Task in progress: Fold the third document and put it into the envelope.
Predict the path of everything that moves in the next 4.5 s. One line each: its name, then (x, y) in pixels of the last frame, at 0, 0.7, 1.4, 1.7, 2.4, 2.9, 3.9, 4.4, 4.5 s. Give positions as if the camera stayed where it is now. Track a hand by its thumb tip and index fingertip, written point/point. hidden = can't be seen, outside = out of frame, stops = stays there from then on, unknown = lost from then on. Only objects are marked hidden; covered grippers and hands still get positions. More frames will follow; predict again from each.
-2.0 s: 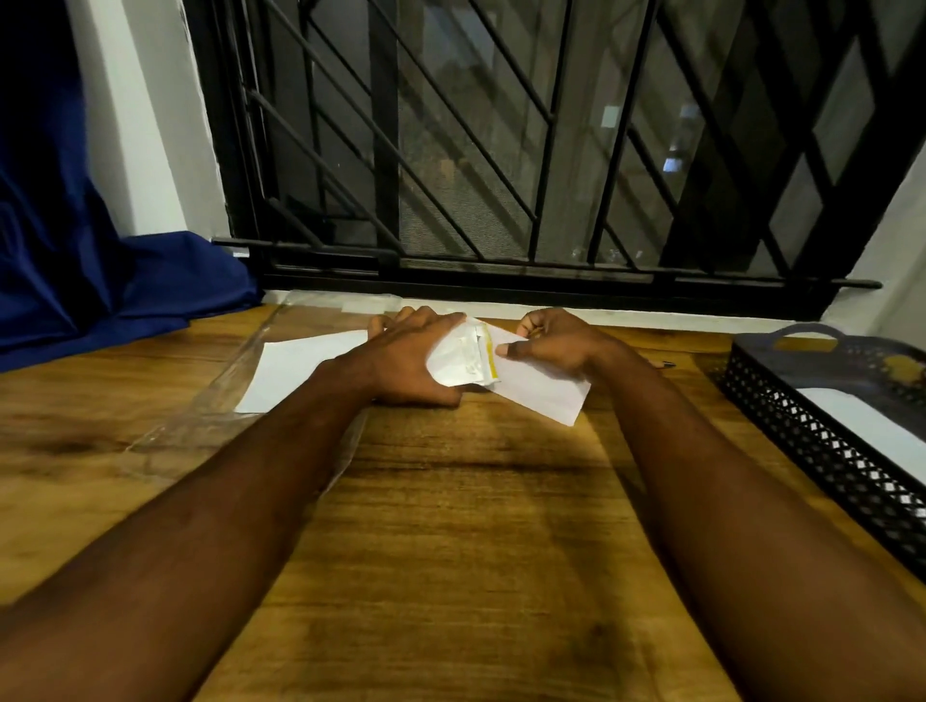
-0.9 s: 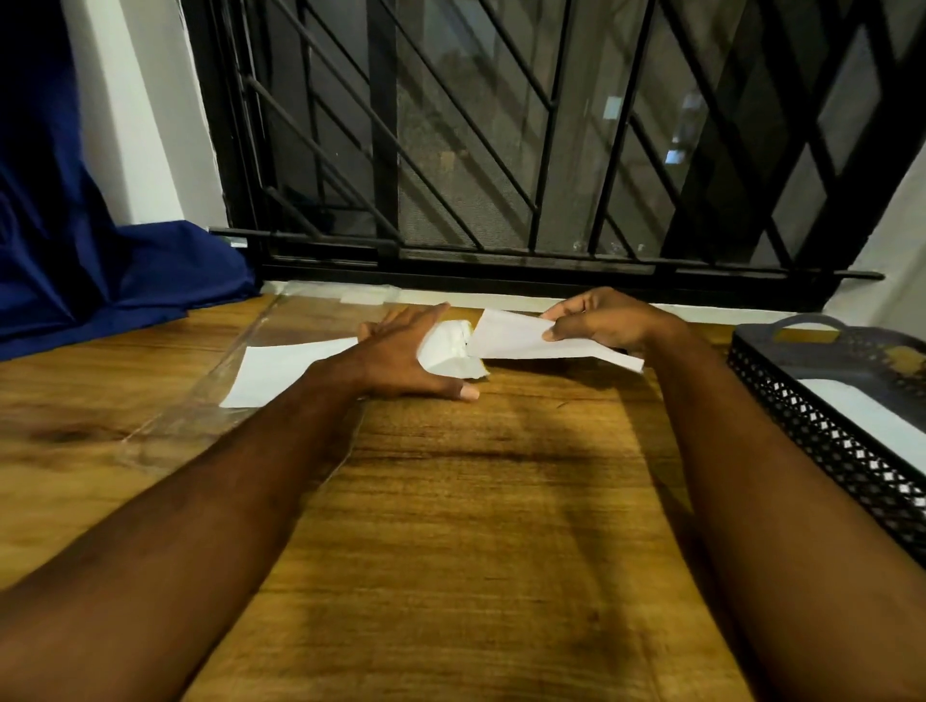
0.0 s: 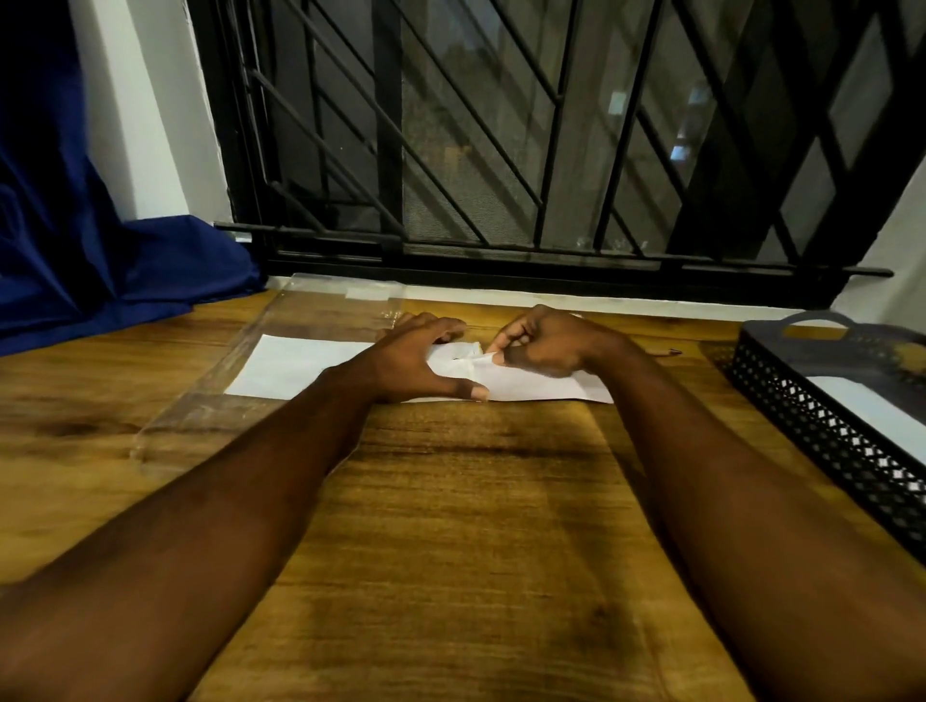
folded white paper: (532, 382) (522, 371) (504, 359) (492, 357) hidden hidden hidden hidden hidden
white envelope: (350, 366) (352, 364) (352, 355) (356, 352) (356, 349) (373, 358) (378, 370) stops
left hand: (477, 394)/(464, 329) (437, 330)/(451, 314) (439, 314)/(449, 291) (442, 315)/(453, 285) (443, 308)/(451, 280) (472, 328)/(466, 297) (493, 373)/(483, 357) (500, 377)/(494, 340) (496, 376)/(494, 350)
right hand: (498, 356)/(488, 352) (522, 345)/(516, 330) (519, 331)/(516, 329) (484, 326)/(491, 314) (469, 336)/(486, 301) (490, 330)/(497, 331) (510, 373)/(505, 346) (488, 365)/(488, 324) (491, 353)/(495, 323)

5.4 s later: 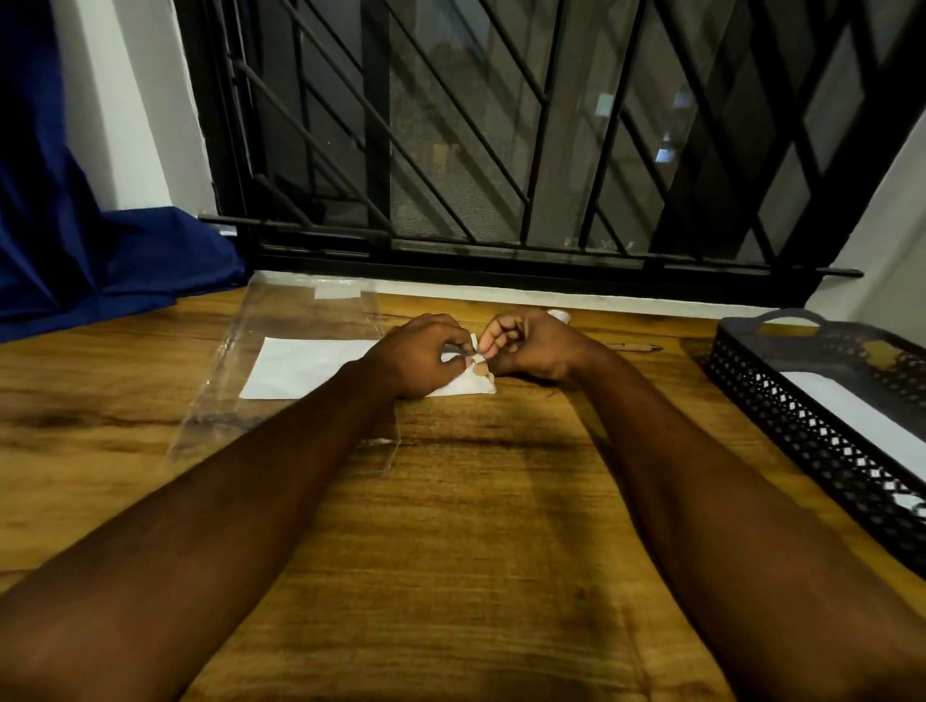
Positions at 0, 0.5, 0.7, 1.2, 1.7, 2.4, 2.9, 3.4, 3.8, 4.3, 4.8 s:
white envelope: (362, 363) (365, 361) (364, 363) (382, 361) (382, 355) (382, 362) (376, 362) (375, 373) (373, 371) (366, 359) (401, 295)
left hand: (466, 358)/(474, 350) (465, 367)/(475, 341) (471, 366)/(474, 334) (472, 380)/(462, 295) (472, 374)/(463, 292) (478, 378)/(483, 354) (482, 380)/(486, 330) (491, 381)/(475, 355) (473, 391)/(464, 351) (472, 375)/(467, 357) (449, 262)/(453, 247)
right hand: (486, 375)/(485, 353) (483, 344)/(500, 353) (487, 372)/(487, 355) (506, 344)/(501, 322) (492, 322)/(492, 329) (490, 340)/(494, 318) (497, 370)/(507, 320) (501, 390)/(489, 356) (497, 386)/(493, 360) (488, 390)/(482, 357) (527, 276)/(529, 257)

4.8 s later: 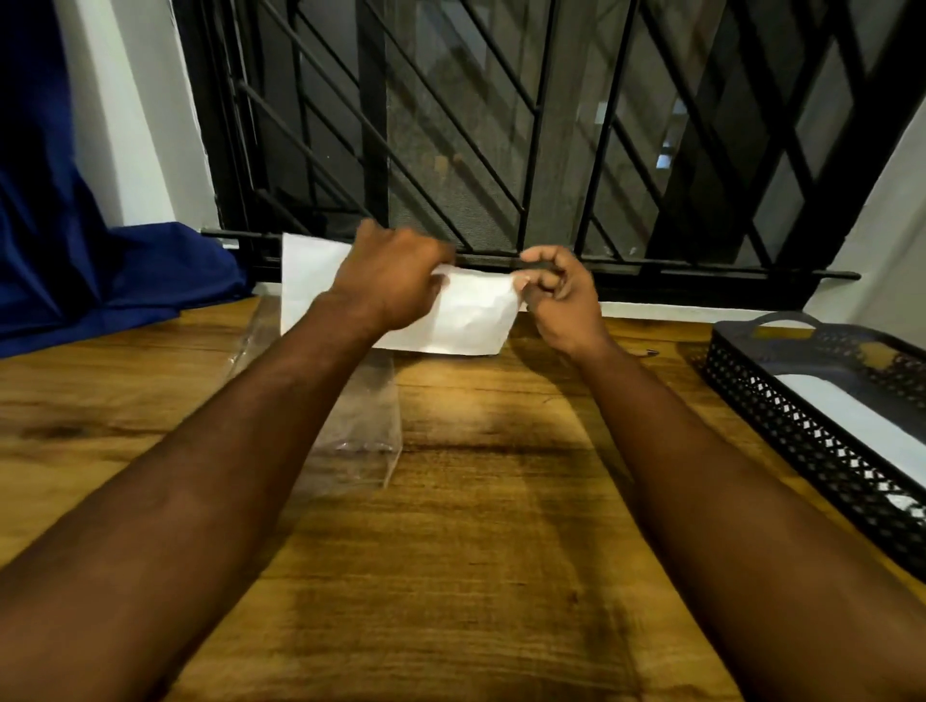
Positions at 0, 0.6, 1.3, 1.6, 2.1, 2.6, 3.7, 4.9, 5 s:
white envelope: (398, 304) (448, 378) stops
small roll of stamps: (554, 324) (554, 324) (554, 324) (554, 324) (528, 303) (486, 308) (459, 306) (448, 303) (448, 303)
left hand: (444, 271)/(448, 256) (442, 343)/(446, 342) (494, 379)/(494, 349) (492, 379)/(493, 348) (484, 359)/(480, 312) (468, 309)/(475, 292) (460, 316)/(454, 312) (438, 299)/(447, 316) (436, 296)/(446, 312)
right hand: (522, 284)/(524, 265) (534, 346)/(525, 331) (515, 351)/(511, 352) (551, 327)/(569, 297) (523, 310)/(528, 315) (498, 295)/(484, 318) (488, 321)/(481, 315) (490, 307)/(478, 309) (480, 308)/(472, 305)

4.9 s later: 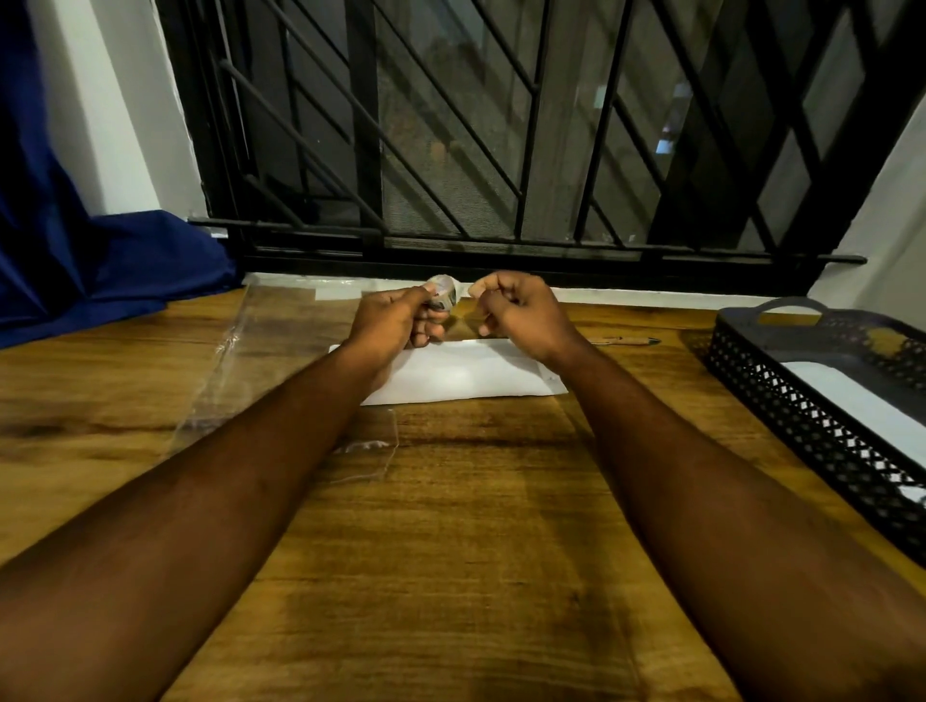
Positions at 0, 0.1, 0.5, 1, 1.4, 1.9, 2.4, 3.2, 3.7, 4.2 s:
small roll of stamps: (443, 292) (443, 292) (447, 291) (445, 291) (449, 300) (451, 305) (565, 312) (532, 324) stops
postage stamp: hidden hidden hidden (487, 275) (469, 278) (466, 286) (569, 300) (542, 308) hidden hidden
left hand: (433, 288)/(442, 305) (431, 285)/(442, 302) (436, 285)/(448, 299) (432, 284)/(443, 292) (446, 296)/(459, 292) (446, 303)/(457, 303) (503, 371)/(479, 325) (499, 378)/(474, 332) (502, 370)/(479, 318) (534, 324)/(540, 307)
right hand: (487, 295)/(475, 298) (476, 297)/(468, 294) (472, 294)/(469, 293) (491, 289)/(486, 285) (474, 288)/(469, 285) (471, 289)/(465, 289) (570, 311)/(567, 299) (554, 309)/(549, 302) (543, 320)/(535, 310) (547, 322)/(541, 322)

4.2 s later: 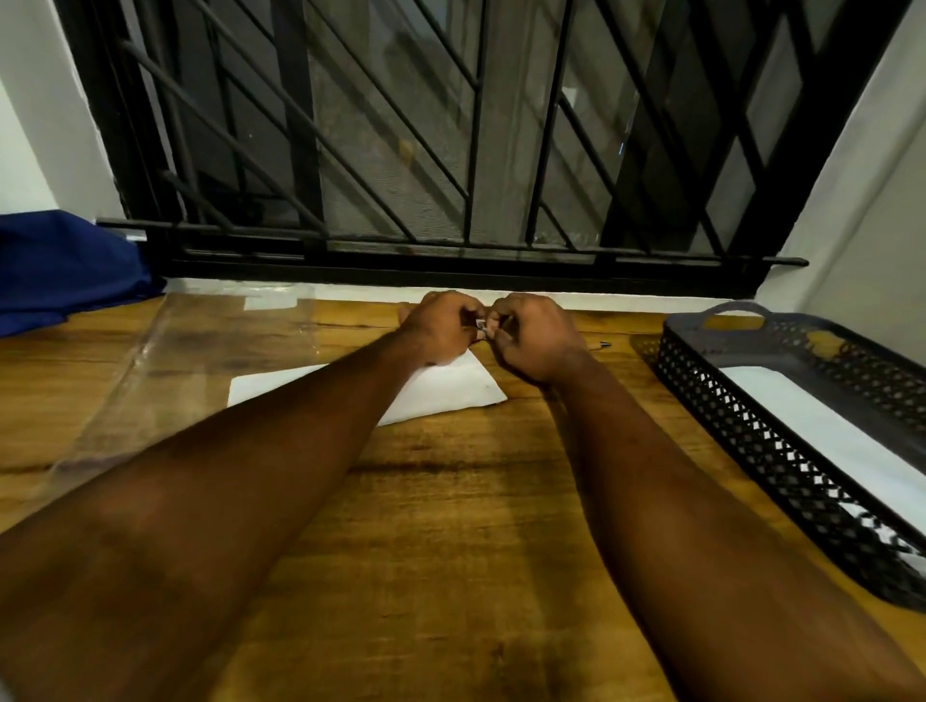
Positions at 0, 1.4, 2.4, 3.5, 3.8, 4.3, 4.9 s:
white envelope: (370, 391) (378, 390) (362, 381) (357, 379) (354, 378) (361, 380) (364, 381)
left hand: (482, 332)/(488, 314) (443, 356)/(445, 343) (429, 318)/(432, 332) (438, 311)/(432, 326) (433, 309)/(432, 317) (442, 316)/(445, 318) (458, 329)/(449, 326)
right hand: (494, 331)/(487, 331) (456, 337)/(453, 332) (456, 327)/(451, 325) (446, 333)/(448, 326) (434, 346)/(440, 333) (456, 318)/(459, 309) (464, 313)/(456, 313)

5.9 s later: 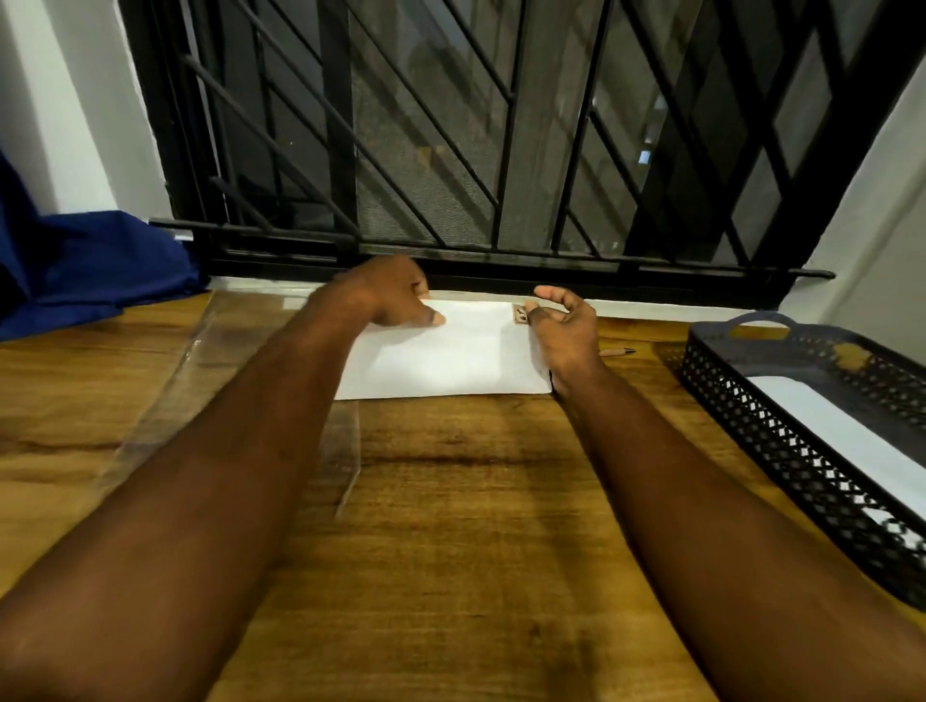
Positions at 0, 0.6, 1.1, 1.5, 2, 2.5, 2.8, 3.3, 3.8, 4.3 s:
white envelope: (434, 349) (449, 346) (532, 312) (742, 303) (887, 441) (860, 449) (888, 461) stops
small roll of stamps: hidden hidden hidden hidden (537, 326) (537, 326) (537, 326) (537, 326) (537, 323) (564, 332)
postage stamp: (522, 313) hidden hidden hidden hidden hidden hidden outside stops
left hand: (440, 320)/(426, 307) (436, 285)/(440, 284) (458, 231)/(439, 242) (638, 251)/(606, 281) (742, 387)/(715, 402) (715, 399)/(700, 409) (684, 371)/(666, 379) (525, 325)/(526, 304) (537, 327)/(537, 329) (559, 335)/(555, 305)
right hand: (530, 305)/(536, 293) (468, 308)/(480, 303) (568, 284)/(562, 296) (777, 279)/(776, 302) (920, 428)/(925, 445) (913, 449)/(903, 421) (826, 338)/(829, 325) (611, 371)/(606, 341) (582, 352)/(572, 345) (589, 356)/(583, 337)

